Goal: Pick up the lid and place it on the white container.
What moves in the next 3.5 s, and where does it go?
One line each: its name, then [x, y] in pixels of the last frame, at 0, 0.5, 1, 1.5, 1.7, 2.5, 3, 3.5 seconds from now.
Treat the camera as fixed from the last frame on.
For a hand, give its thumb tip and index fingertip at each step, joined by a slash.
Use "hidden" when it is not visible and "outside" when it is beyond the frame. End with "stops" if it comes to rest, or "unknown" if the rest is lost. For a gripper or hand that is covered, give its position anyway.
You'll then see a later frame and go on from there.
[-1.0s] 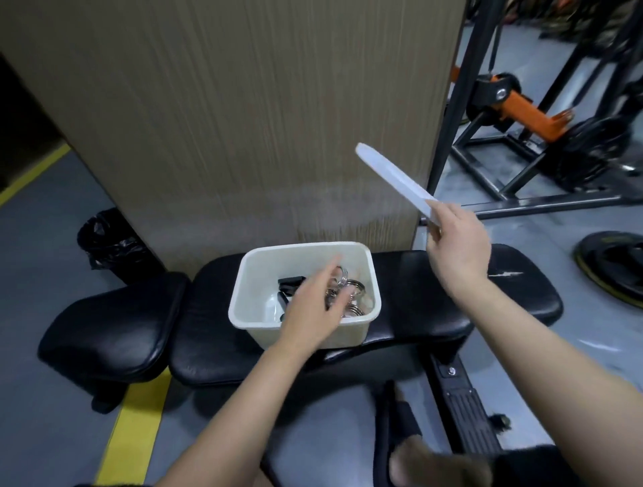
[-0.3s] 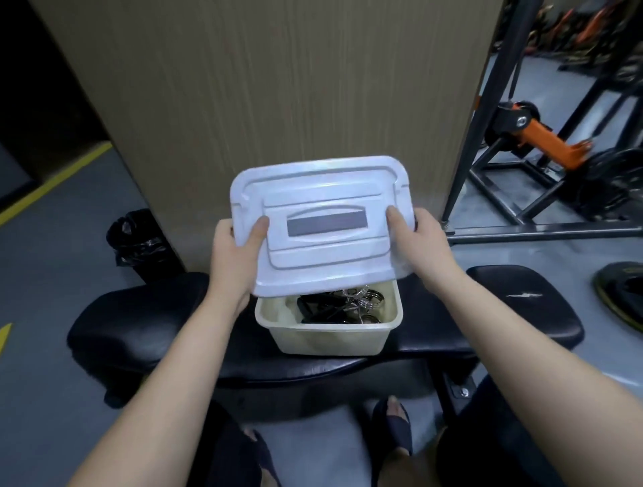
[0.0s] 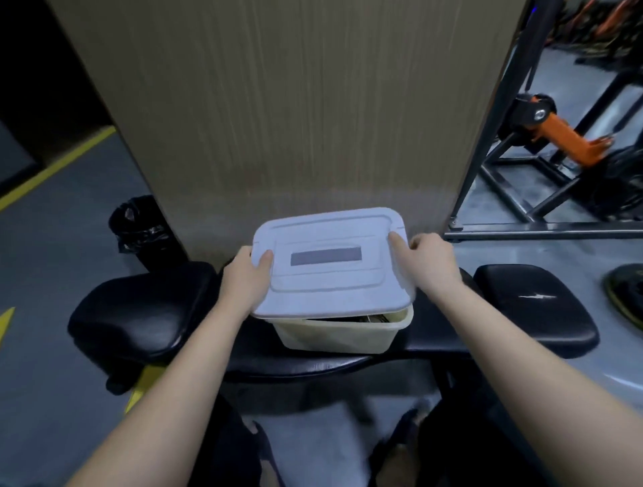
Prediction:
pale blue plastic lid with grey handle: [330, 263] [337, 284] [337, 283] [338, 280] [338, 282] [337, 280] [332, 258] [333, 256]
white plastic container: [335, 327] [335, 327] [335, 327] [335, 327] [335, 327] [339, 323] [333, 300] [334, 301]
left hand: [267, 249]/[262, 255] [278, 266]/[273, 272] [277, 270]/[273, 266] [279, 267]/[272, 273] [279, 267]/[264, 269] [274, 272]/[272, 287] [274, 250]/[270, 261] [265, 240]/[249, 230]
right hand: [398, 232]/[416, 259] [397, 266]/[405, 283] [398, 255]/[398, 273] [403, 256]/[400, 270] [407, 251]/[411, 254] [389, 259]/[405, 274] [379, 239]/[394, 254] [402, 235]/[421, 244]

